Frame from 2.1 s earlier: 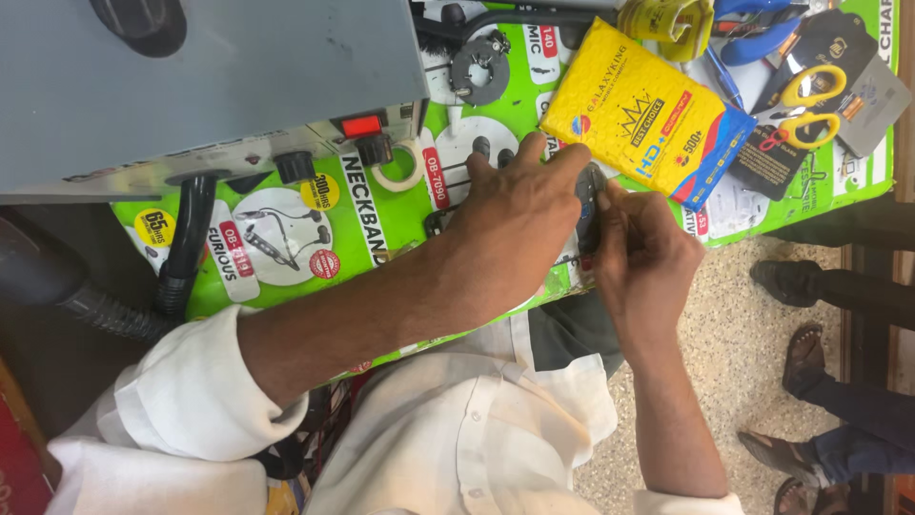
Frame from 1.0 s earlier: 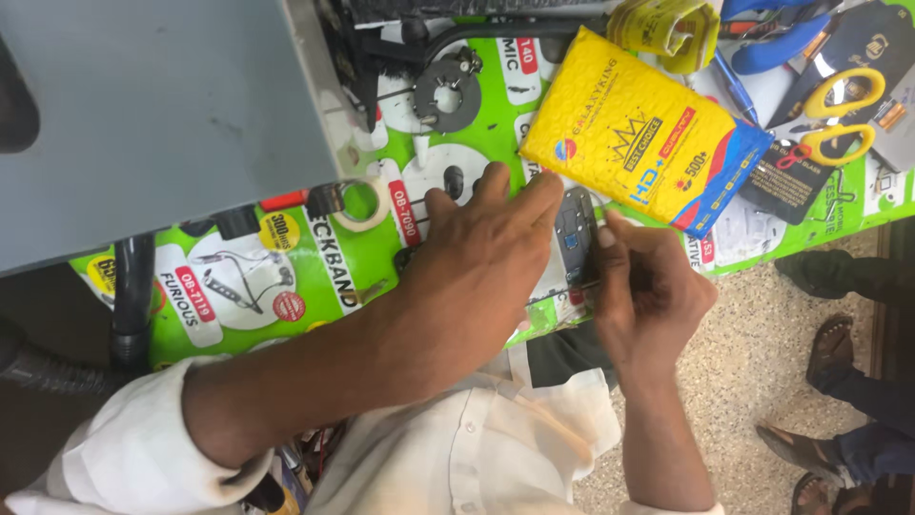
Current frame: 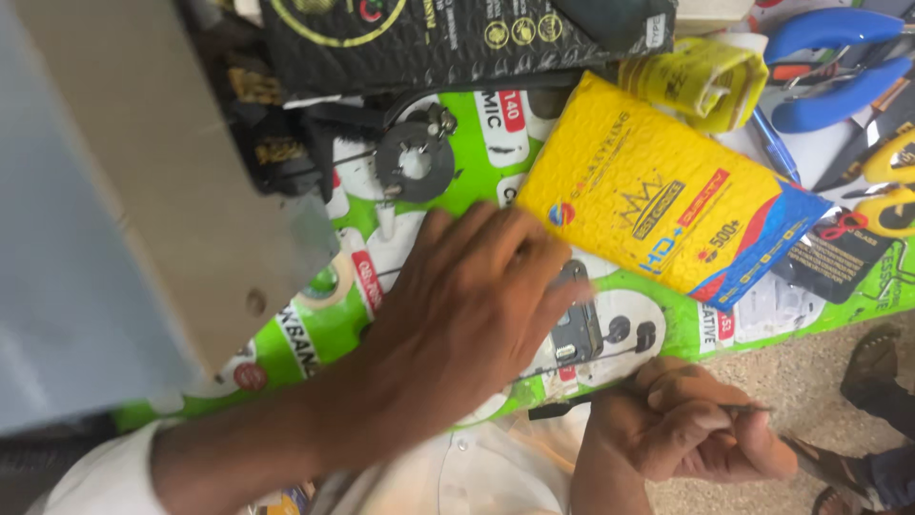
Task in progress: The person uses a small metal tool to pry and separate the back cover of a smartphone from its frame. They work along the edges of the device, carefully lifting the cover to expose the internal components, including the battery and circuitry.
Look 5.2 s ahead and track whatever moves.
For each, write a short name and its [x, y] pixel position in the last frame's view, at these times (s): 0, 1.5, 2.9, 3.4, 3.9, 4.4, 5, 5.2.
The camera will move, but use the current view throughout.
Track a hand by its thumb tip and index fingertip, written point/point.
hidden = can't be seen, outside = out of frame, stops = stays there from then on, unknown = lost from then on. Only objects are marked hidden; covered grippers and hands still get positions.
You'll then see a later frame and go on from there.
opened smartphone frame: [572, 326] [638, 276] [663, 262] [677, 255] [685, 254] [686, 252] [687, 250] [687, 243]
small metal pry tool: [746, 409] [677, 303] [693, 282] [698, 265] [708, 279] [706, 264] [704, 265] [708, 256]
left hand: [582, 302]/[555, 269] [587, 343]/[627, 185] [616, 326]/[614, 239] [633, 322]/[626, 240] [624, 323]/[616, 276] [634, 321]/[630, 244] [631, 318]/[645, 210] [624, 316]/[623, 242]
right hand: [720, 415]/[746, 422] [679, 329]/[705, 314] [691, 360]/[711, 294] [705, 376]/[717, 289] [706, 365]/[726, 290] [705, 363]/[725, 287] [692, 356]/[720, 283] [692, 353]/[721, 276]

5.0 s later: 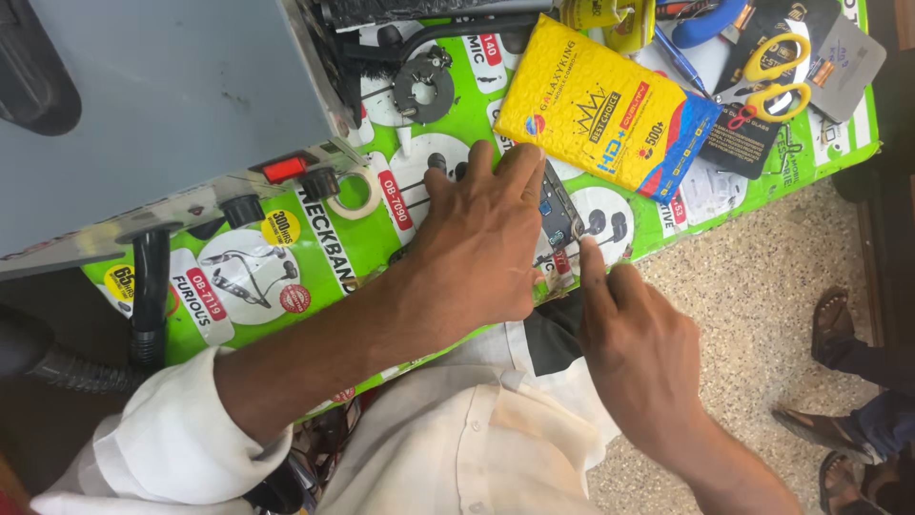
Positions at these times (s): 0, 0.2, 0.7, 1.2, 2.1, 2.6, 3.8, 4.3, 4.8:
opened smartphone frame: [555, 216] [556, 212] [558, 217] [555, 214] [558, 215] [557, 218] [551, 224] [549, 238] [559, 239]
small metal pry tool: [578, 232] [579, 224] [581, 233] [578, 227] [579, 230] [577, 219] [633, 260] [671, 271] [643, 240]
left hand: [527, 279]/[518, 190] [522, 280]/[509, 219] [522, 274]/[512, 219] [528, 277]/[518, 194] [537, 272]/[530, 170] [534, 276]/[516, 220] [533, 287]/[508, 224] [534, 308]/[513, 181] [547, 310]/[534, 173]
right hand: [585, 308]/[590, 242] [585, 307]/[589, 236] [596, 306]/[591, 240] [586, 303]/[587, 234] [579, 307]/[588, 235] [578, 302]/[588, 232] [638, 281]/[638, 267] [665, 292]/[664, 279] [577, 261]/[600, 235]

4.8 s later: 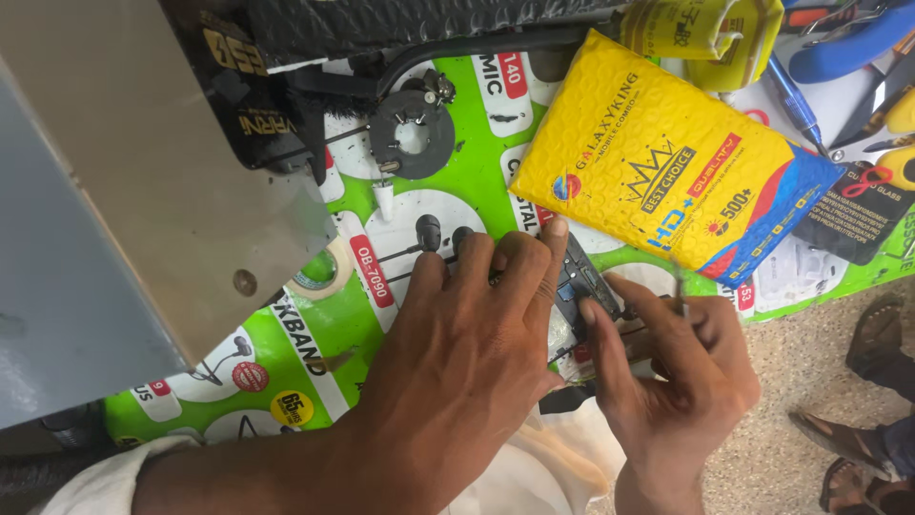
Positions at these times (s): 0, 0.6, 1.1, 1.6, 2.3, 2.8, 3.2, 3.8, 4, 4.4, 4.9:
opened smartphone frame: [576, 290] [580, 295] [584, 295] [589, 287] [592, 285] [596, 276] [597, 274] [599, 270] stops
small metal pry tool: [682, 303] [769, 265] [644, 324] [637, 306] [634, 296] [630, 287] [626, 281] [627, 263] [629, 267] [626, 264] [633, 267]
left hand: [552, 375]/[552, 216] [528, 339]/[547, 217] [552, 355]/[550, 211] [555, 353]/[533, 244] [531, 317]/[528, 254] [526, 327]/[524, 282] [526, 322]/[522, 280] [537, 316]/[528, 300] [533, 314]/[525, 295] [531, 310]/[523, 279] [537, 307]/[526, 290]
right hand: [596, 313]/[628, 289] [705, 279]/[699, 303] [644, 342]/[665, 319] [645, 342]/[655, 308] [649, 313]/[664, 301] [642, 297]/[655, 287] [639, 291]/[656, 280] [656, 286]/[662, 264] [653, 284]/[660, 264] [654, 287]/[667, 281] [664, 278]/[684, 271]

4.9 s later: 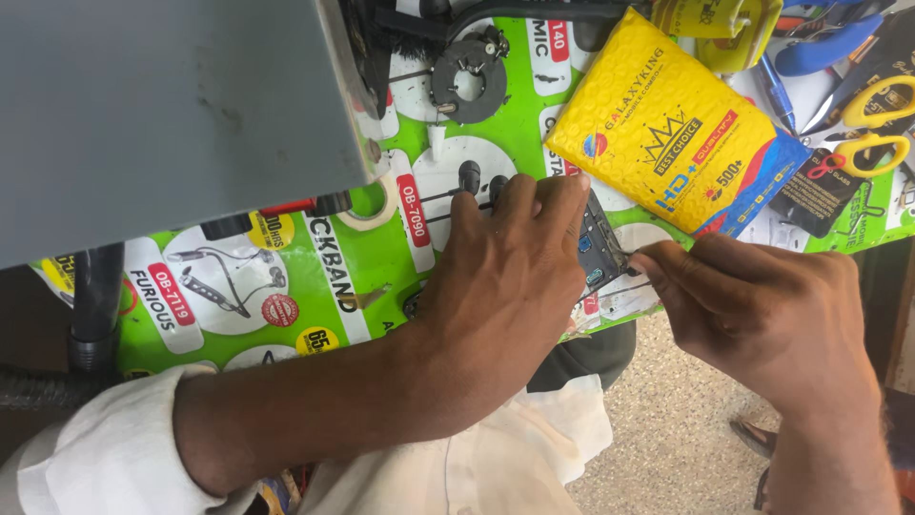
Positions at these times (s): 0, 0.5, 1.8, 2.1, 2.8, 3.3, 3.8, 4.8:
opened smartphone frame: [596, 250] [594, 249] [552, 275] [553, 272] [554, 270] [555, 267] [560, 261] [580, 224]
small metal pry tool: [622, 255] [622, 246] [600, 291] [600, 289] [606, 286] [604, 304] [609, 294] [655, 285]
left hand: [537, 286]/[527, 270] [528, 292]/[522, 265] [504, 291]/[566, 212] [501, 295]/[577, 206] [505, 297]/[571, 209] [506, 285]/[576, 199] [514, 276]/[564, 191] [565, 275]/[566, 120]
right hand: [648, 265]/[666, 258] [649, 267]/[664, 258] [608, 315]/[622, 294] [609, 317]/[622, 298] [615, 311]/[628, 293] [609, 329]/[620, 307] [608, 316]/[627, 293] [641, 297]/[663, 273]

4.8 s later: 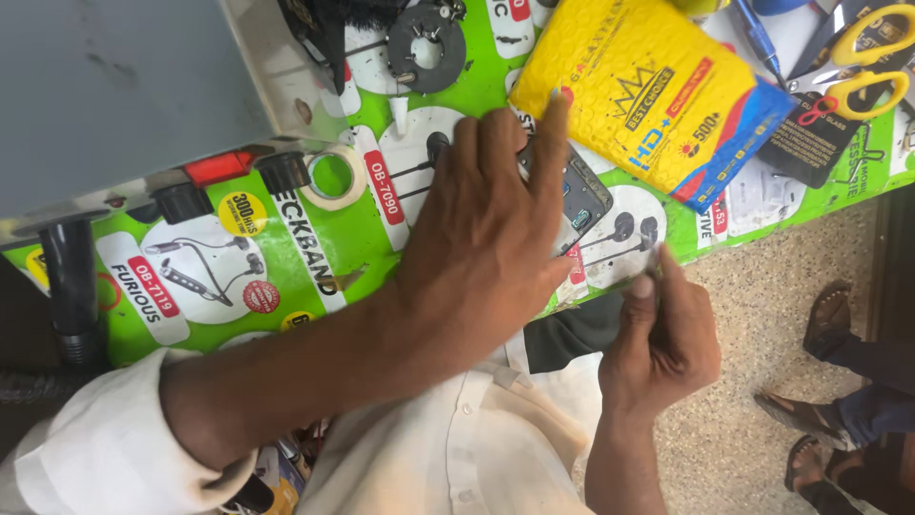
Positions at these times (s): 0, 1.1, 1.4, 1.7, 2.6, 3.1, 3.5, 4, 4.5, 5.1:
opened smartphone frame: [572, 205] [496, 267] [498, 269] [499, 281] [500, 295] [499, 300] [506, 337] [515, 343] [509, 341] [504, 340]
small metal pry tool: [656, 263] [550, 298] [549, 292] [549, 273] [545, 263] hidden hidden hidden hidden [565, 219]
yellow padded packet: [649, 93] [649, 93] [649, 93] [649, 93] [649, 93] [649, 93] [666, 108] [680, 118] [687, 115] [687, 115]
left hand: [561, 257]/[550, 99] [481, 132]/[480, 68] [478, 128]/[487, 64] [478, 125]/[487, 83] [492, 128]/[495, 83] [499, 140]/[507, 76] [514, 181]/[531, 126] [515, 199]/[537, 150] [518, 193]/[533, 157] [522, 191]/[536, 152]
right hand: [642, 276]/[664, 250] [554, 321]/[566, 298] [555, 326]/[563, 299] [556, 310]/[561, 277] [554, 290]/[558, 255] [551, 261]/[547, 226] [563, 290]/[565, 254] [559, 302]/[560, 264] [562, 261]/[562, 218] [557, 253]/[550, 210]

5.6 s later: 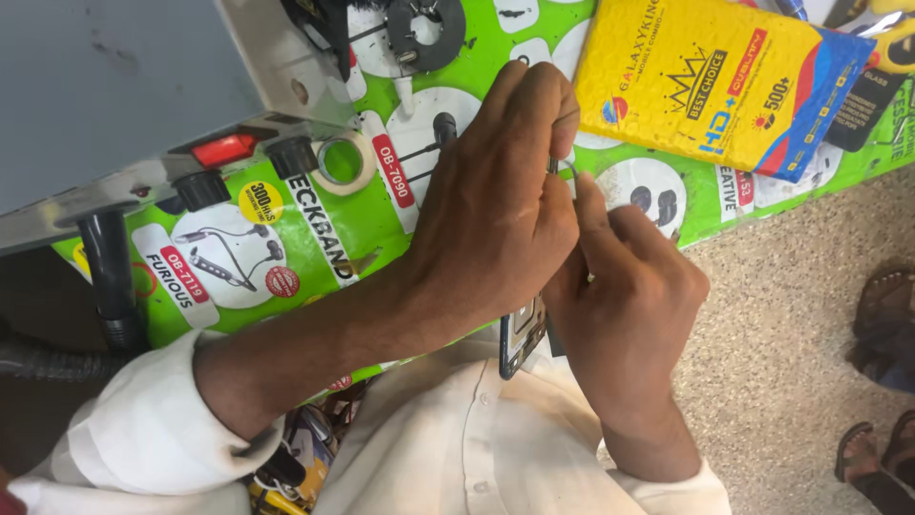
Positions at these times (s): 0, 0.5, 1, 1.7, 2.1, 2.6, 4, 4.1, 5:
opened smartphone frame: [523, 329] [525, 331] [526, 329] [525, 327] [522, 326] [522, 321] [523, 327] [524, 325] [521, 310]
small metal pry tool: [569, 166] [576, 168] [574, 173] [577, 225] [579, 254] [570, 266] [575, 267] [572, 276] [573, 251]
left hand: [536, 175]/[544, 146] [537, 175]/[549, 146] [540, 175]/[548, 146] [537, 171]/[548, 142] [539, 171]/[548, 146] [528, 176]/[543, 148] [539, 172]/[555, 128] [542, 169]/[557, 123] [526, 163]/[536, 137]
right hand: [561, 239]/[576, 184] [571, 230]/[582, 181] [587, 217]/[584, 172] [585, 246]/[574, 196] [586, 297]/[585, 251] [578, 302]/[583, 268] [579, 306]/[581, 276] [577, 307]/[579, 274] [579, 292]/[579, 250]

